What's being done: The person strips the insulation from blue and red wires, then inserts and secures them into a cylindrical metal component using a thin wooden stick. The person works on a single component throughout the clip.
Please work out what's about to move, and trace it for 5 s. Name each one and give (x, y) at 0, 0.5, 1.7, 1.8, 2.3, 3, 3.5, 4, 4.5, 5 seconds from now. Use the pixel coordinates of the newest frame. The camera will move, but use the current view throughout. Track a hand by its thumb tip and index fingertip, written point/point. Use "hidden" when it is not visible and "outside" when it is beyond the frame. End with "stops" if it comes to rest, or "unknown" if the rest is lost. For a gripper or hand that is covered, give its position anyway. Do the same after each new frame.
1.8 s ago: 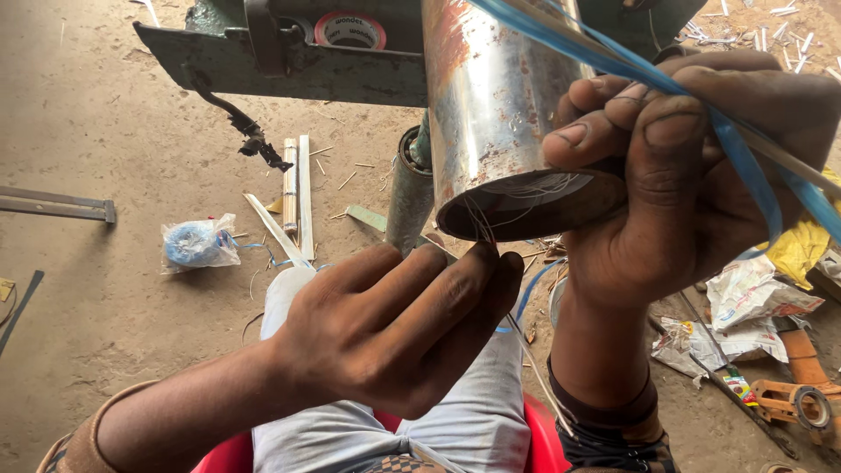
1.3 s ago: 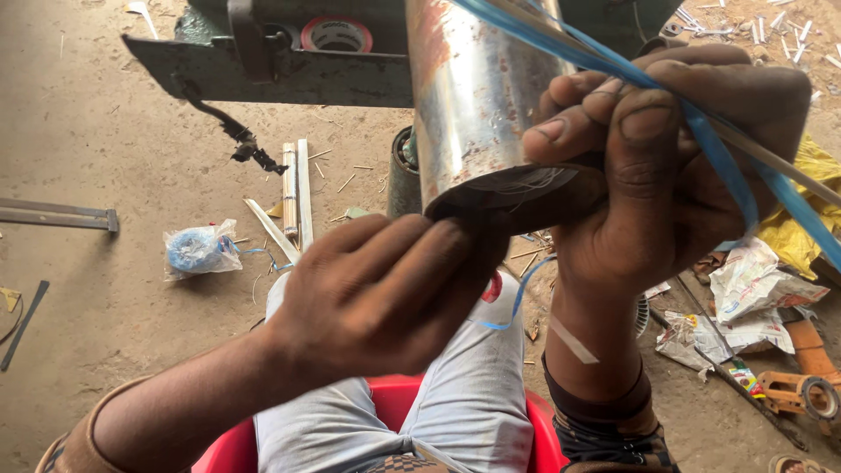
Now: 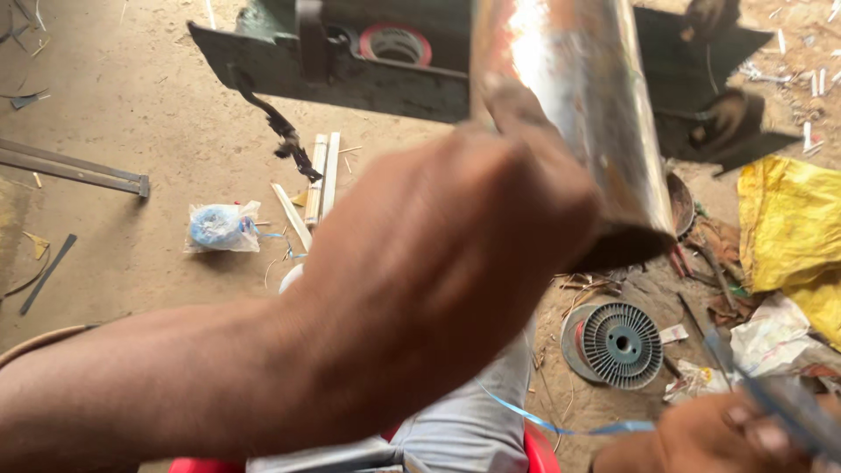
shiny metal cylinder (motor stator): (572, 131) (614, 90) (581, 167) (575, 172) (575, 178) (573, 178) (578, 181) (590, 178) (600, 168) (569, 125)
thin wooden stick: hidden hidden (785, 389) (792, 386) (792, 359) (794, 354) (798, 328) (787, 311) (782, 331) (805, 327)
blue plastic strip: (762, 401) hidden (719, 349) (721, 344) (725, 323) (714, 310) (719, 294) (712, 283) (702, 299) (698, 274)
left hand: (504, 197)/(500, 206) (662, 243)/(666, 236) (456, 191)/(483, 54) (448, 197)/(470, 68) (448, 168)/(434, 135) (461, 175)/(416, 185) (461, 174)/(423, 172) (482, 193)/(442, 187) (546, 223)/(427, 194) (570, 304)/(531, 227)
right hand: outside/(832, 406) (808, 343)/(789, 311) (621, 310)/(647, 308) (613, 323)/(637, 315) (627, 253)/(650, 236) (626, 266)/(646, 261) (645, 259)/(648, 258) (652, 277)/(661, 261) (602, 237)/(617, 255) (593, 221)/(605, 232)

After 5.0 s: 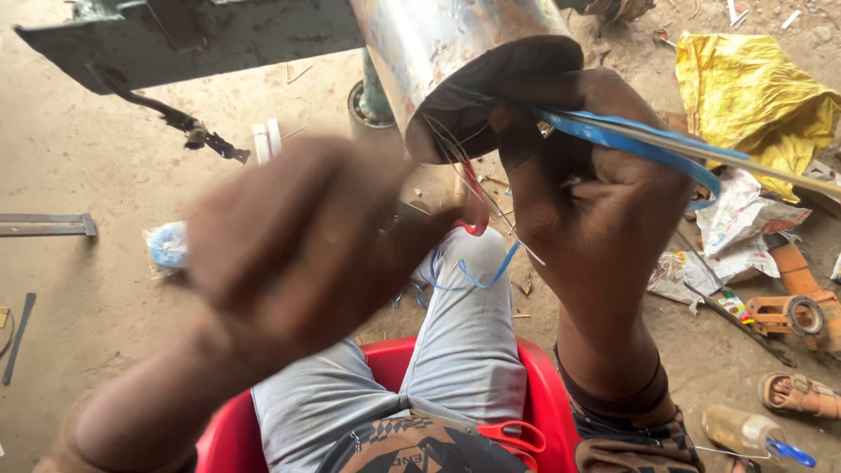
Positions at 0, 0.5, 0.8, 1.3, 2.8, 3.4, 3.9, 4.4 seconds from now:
thin wooden stick: (710, 155) (736, 142) (703, 179) (693, 262) (687, 297) (680, 289) (692, 309) (700, 219)
blue plastic strip: (611, 135) (615, 123) (594, 145) (553, 150) (539, 154) (522, 159) (517, 180) (517, 180)
left hand: (492, 190)/(432, 122) (449, 196)/(451, 172) (455, 201)/(450, 182) (462, 195)/(466, 169) (449, 187)/(463, 159) (450, 180)/(461, 153) (446, 179)/(460, 148) (449, 173)/(466, 143)
right hand: (506, 113)/(521, 122) (503, 107)/(517, 99) (498, 120)/(514, 106) (507, 374)/(525, 331) (617, 243)/(604, 225) (594, 223)/(593, 197) (701, 297)/(712, 260) unknown

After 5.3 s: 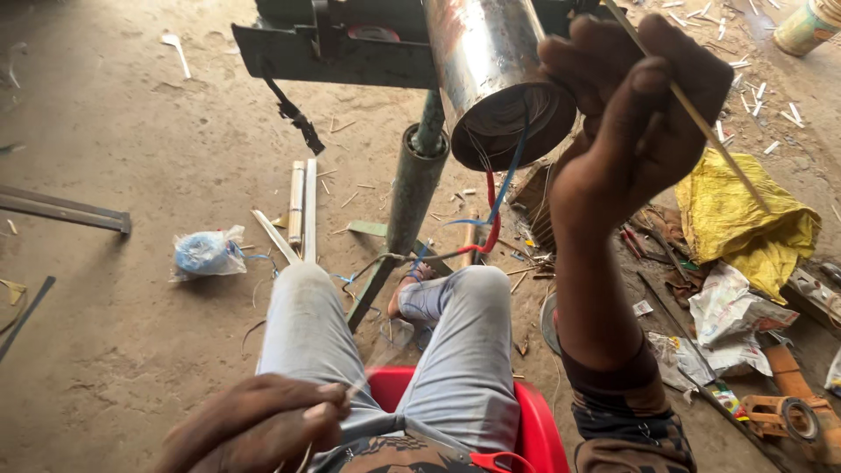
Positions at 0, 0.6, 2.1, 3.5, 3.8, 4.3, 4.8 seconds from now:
shiny metal cylinder (motor stator): (497, 72) (497, 72) (471, 81) (496, 100) (500, 101) (505, 97) (511, 100)
thin wooden stick: (683, 102) (700, 115) (499, 247) hidden (455, 400) (439, 414) (495, 461)
blue plastic strip: (510, 173) (510, 173) (471, 181) (489, 152) (495, 149) (493, 164) (503, 164)
red and grey lead wire: (493, 236) (493, 236) (458, 260) (478, 244) stops
red-handled scissors: (489, 461) (489, 461) (489, 461) (489, 461) (463, 465) (464, 463) outside
left hand: (321, 441)/(322, 405) outside/(445, 452) (441, 148)/(423, 165) (475, 170)/(452, 160) (486, 180)/(456, 173) (479, 181)/(462, 158) (492, 183)/(468, 176)
right hand: (654, 80)/(654, 31) (685, 123)/(641, 94) (456, 231)/(455, 212) (527, 361)/(514, 384) (466, 445)/(487, 455) (456, 448)/(470, 429) outside

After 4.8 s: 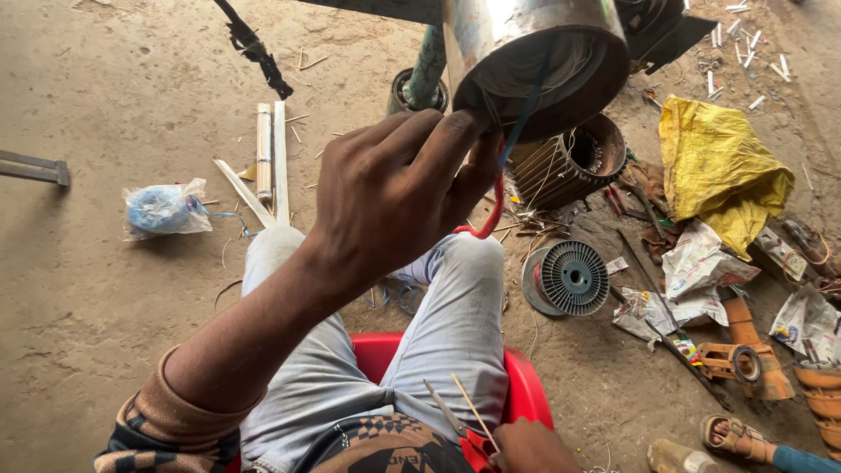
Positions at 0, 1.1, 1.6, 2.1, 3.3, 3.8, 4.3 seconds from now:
shiny metal cylinder (motor stator): (536, 53) (547, 43) (547, 43) (547, 43) (535, 46) (534, 51) (495, 58)
blue plastic strip: (516, 131) (533, 141) (579, 198) (566, 184) (531, 230) (520, 163) (473, 229)
red and grey lead wire: (490, 226) (539, 259) (553, 207) (529, 202) (488, 275) (459, 265) (505, 272)
left hand: (500, 152)/(472, 142) (497, 164)/(480, 131) (549, 255)/(563, 224) (521, 273)/(538, 245) (497, 132)/(493, 105) (478, 95)/(452, 90) (435, 91)/(413, 78)
right hand: (492, 462)/(504, 442) (541, 294)/(511, 290) (564, 273)/(523, 289) (575, 301)/(516, 309) (562, 299)/(478, 261) (502, 200)/(494, 133) (445, 204)/(479, 175)

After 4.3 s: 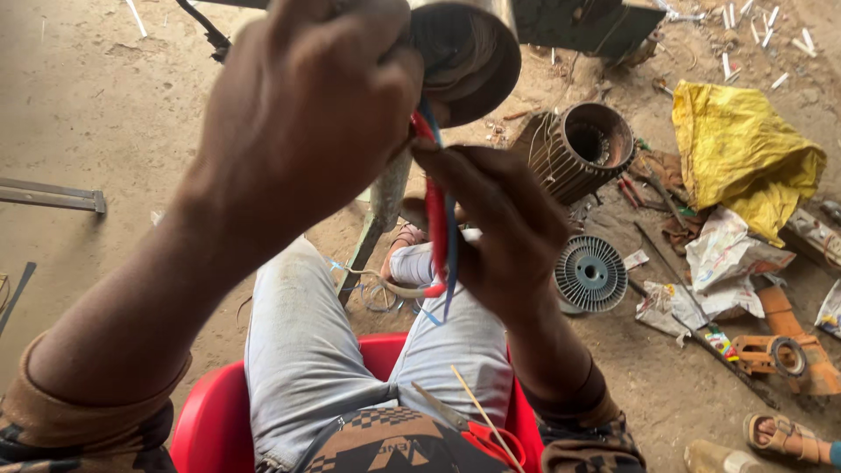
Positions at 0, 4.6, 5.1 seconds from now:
blue plastic strip: (448, 217) (477, 161) (477, 161)
red and grey lead wire: (436, 236) (511, 188) (544, 180)
right hand: (423, 195)/(450, 164) (392, 297)/(382, 295) (417, 308)/(409, 331)

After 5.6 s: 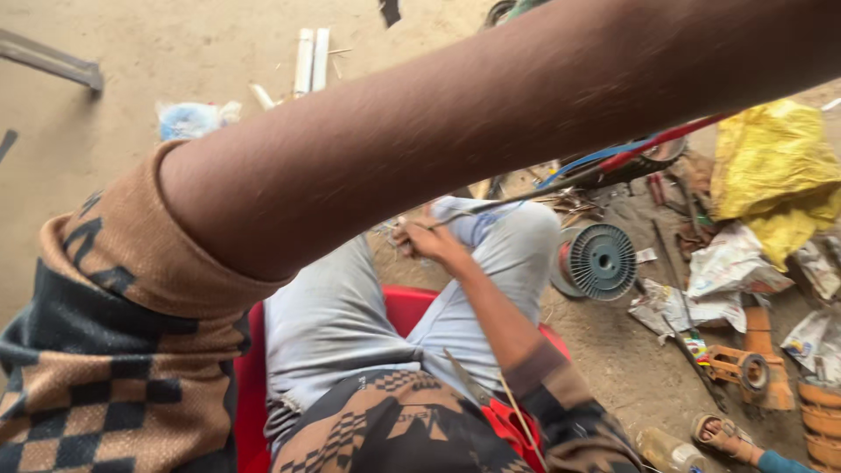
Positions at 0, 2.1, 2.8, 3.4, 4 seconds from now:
shiny metal cylinder (motor stator): hidden (710, 41) (732, 35) (659, 36) (667, 15)
red and grey lead wire: (618, 162) (716, 165) (636, 120) (585, 181) (542, 217)
left hand: (811, 26)/(802, 17) (611, 182)/(762, 13) (607, 128)/(592, 80) (584, 185)/(585, 87) (547, 39)/outside
right hand: (382, 195)/(380, 217) (568, 323)/(501, 382) (757, 105)/(807, 74) (677, 114)/(682, 78) (610, 159)/(669, 125)

